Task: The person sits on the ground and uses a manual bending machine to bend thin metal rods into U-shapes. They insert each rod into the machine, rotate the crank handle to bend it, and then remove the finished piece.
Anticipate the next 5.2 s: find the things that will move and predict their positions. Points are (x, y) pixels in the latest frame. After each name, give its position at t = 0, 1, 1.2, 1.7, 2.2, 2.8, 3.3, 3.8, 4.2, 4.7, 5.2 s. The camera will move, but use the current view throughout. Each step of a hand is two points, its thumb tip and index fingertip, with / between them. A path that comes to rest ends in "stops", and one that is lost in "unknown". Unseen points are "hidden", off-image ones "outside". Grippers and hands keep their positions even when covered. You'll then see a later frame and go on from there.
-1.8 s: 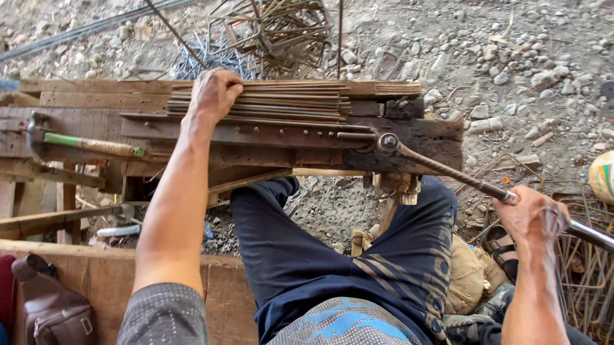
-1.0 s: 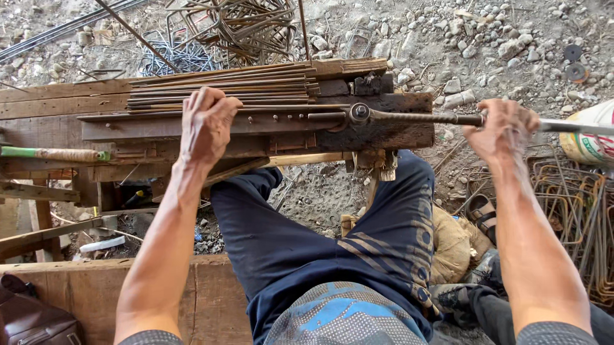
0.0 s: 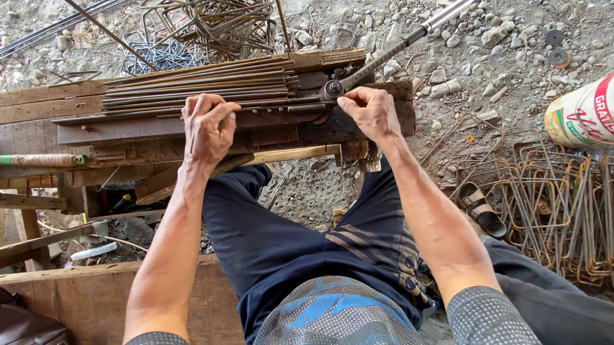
left hand: (231, 111)/(237, 109) (249, 108)/(250, 111) (249, 108)/(249, 112) (251, 106)/(249, 110) (248, 104)/(246, 111) (249, 103)/(244, 111) (249, 103)/(247, 109) (248, 103)/(245, 112) (247, 110)/(247, 117) stops

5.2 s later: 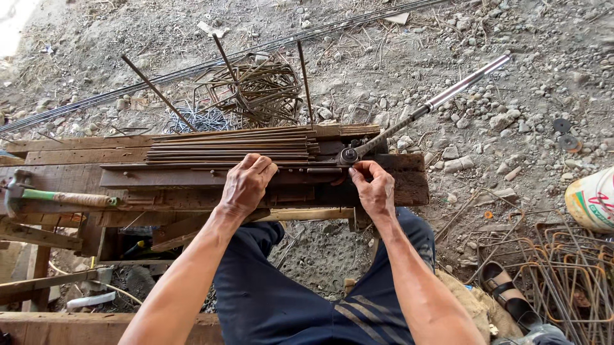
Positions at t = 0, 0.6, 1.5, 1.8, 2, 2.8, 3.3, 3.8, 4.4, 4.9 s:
left hand: (272, 170)/(271, 174) (271, 168)/(271, 174) (271, 170)/(271, 174) (271, 172)/(271, 174) (272, 170)/(273, 173) (269, 170)/(271, 175) (269, 170)/(270, 174) (267, 170)/(272, 172) (204, 177)/(186, 163) (207, 177)/(188, 165)

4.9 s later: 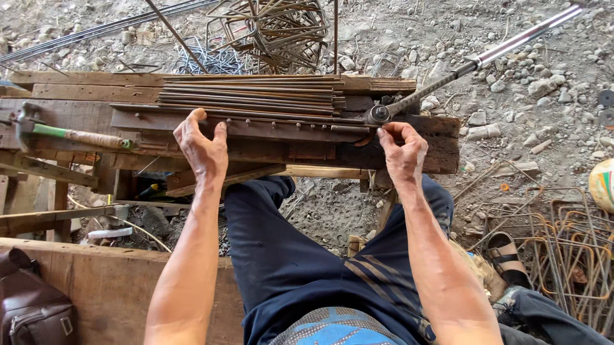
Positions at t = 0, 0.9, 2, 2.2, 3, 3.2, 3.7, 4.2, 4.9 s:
bender lever handle: (477, 62) (478, 60) (525, 138) (518, 196) (527, 173) (540, 148) (577, 68) stops
thin metal rod: (290, 118) (308, 122) (314, 123) (302, 125) (300, 126) (299, 122) (303, 114) (387, 130) (376, 129)
left hand: (223, 126)/(203, 112) (273, 124)/(275, 117) (270, 120)/(273, 113) (269, 126)/(273, 117) (267, 118)/(275, 123) (267, 118)/(278, 117) (261, 145)/(272, 134) (407, 195)/(407, 171) (277, 140)/(280, 128)
right hand: (380, 130)/(384, 128) (461, 88)/(459, 59) (532, 137)/(551, 155) (509, 198)/(537, 224) (512, 190)/(531, 173) (510, 168)/(542, 139) (464, 145)/(472, 119) (417, 184)/(415, 175) (416, 137)/(411, 139)

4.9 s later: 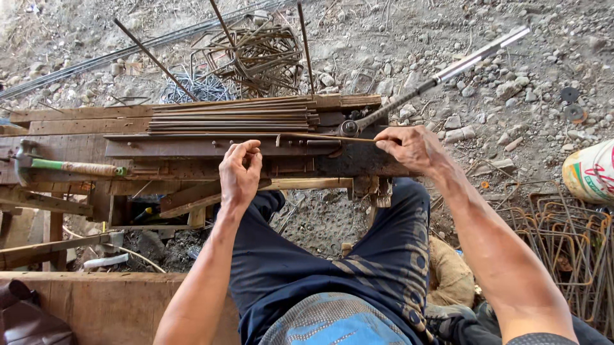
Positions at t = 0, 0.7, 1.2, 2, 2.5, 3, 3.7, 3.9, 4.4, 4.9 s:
bender lever handle: (436, 80) (436, 80) (436, 80) (426, 70) (440, 76) (456, 100) (473, 191) (463, 213) (473, 187) (471, 193)
thin metal rod: (345, 139) (334, 132) (368, 137) (370, 140) (376, 138) (374, 150) (347, 180) (337, 177) (342, 188) (341, 186)
left hand: (257, 156)/(259, 145) (262, 146)/(263, 130) (302, 153)/(303, 141) (304, 152)/(306, 141) (304, 147)/(305, 138) (304, 150)/(305, 140) (353, 216)/(364, 219) (333, 210)/(344, 215) (349, 244)/(354, 244) (349, 245)/(348, 244)
right hand: (380, 143)/(376, 146) (373, 135)/(369, 137) (405, 139)/(402, 144) (407, 104)/(397, 90) (435, 86)/(452, 91) (456, 106)/(451, 105) (457, 191)/(476, 200) (454, 210)/(469, 224) (454, 191)/(477, 199) (456, 194)/(476, 204)

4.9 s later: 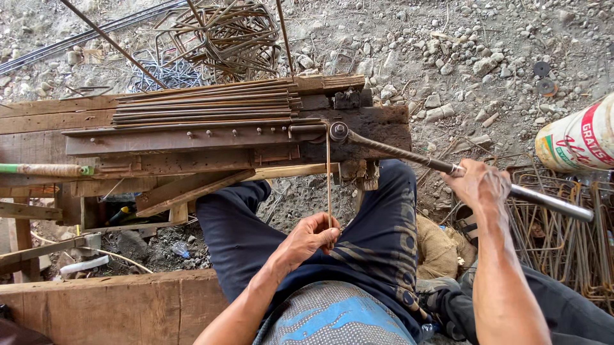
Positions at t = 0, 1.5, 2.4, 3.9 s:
bender lever handle: (457, 172) (422, 61) (412, 60) (460, 163)
thin metal rod: (328, 172) (326, 124) (332, 124) (329, 144)
left hand: (339, 232)/(339, 231) (291, 160)/(278, 140) (290, 157)/(282, 132) (339, 183)/(349, 183)
right hand: (441, 173)/(461, 182) (359, 124)/(353, 122) (401, 65)/(403, 73) (439, 168)/(462, 173)

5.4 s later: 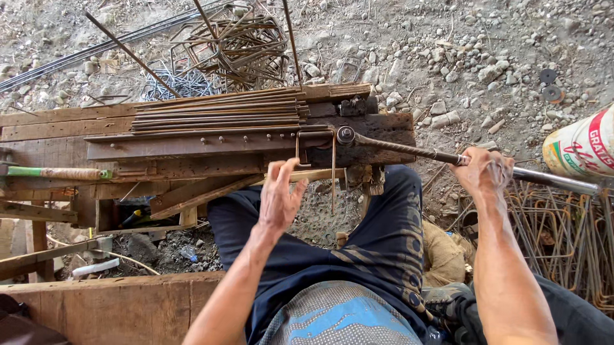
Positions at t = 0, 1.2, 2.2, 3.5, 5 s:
bender lever handle: (461, 160) (461, 152) (422, 73) (457, 188) (461, 177)
thin metal rod: (331, 151) (320, 130) (322, 135) (316, 142) (314, 138)
left hand: (305, 178)/(295, 159) (331, 165)/(330, 151) (325, 168)/(331, 152) (336, 168)/(326, 173) (326, 159)/(325, 147)
right hand: (447, 160)/(463, 165) (453, 148)/(466, 161) (425, 68)/(431, 73) (444, 190)/(460, 198) (440, 178)/(461, 188)

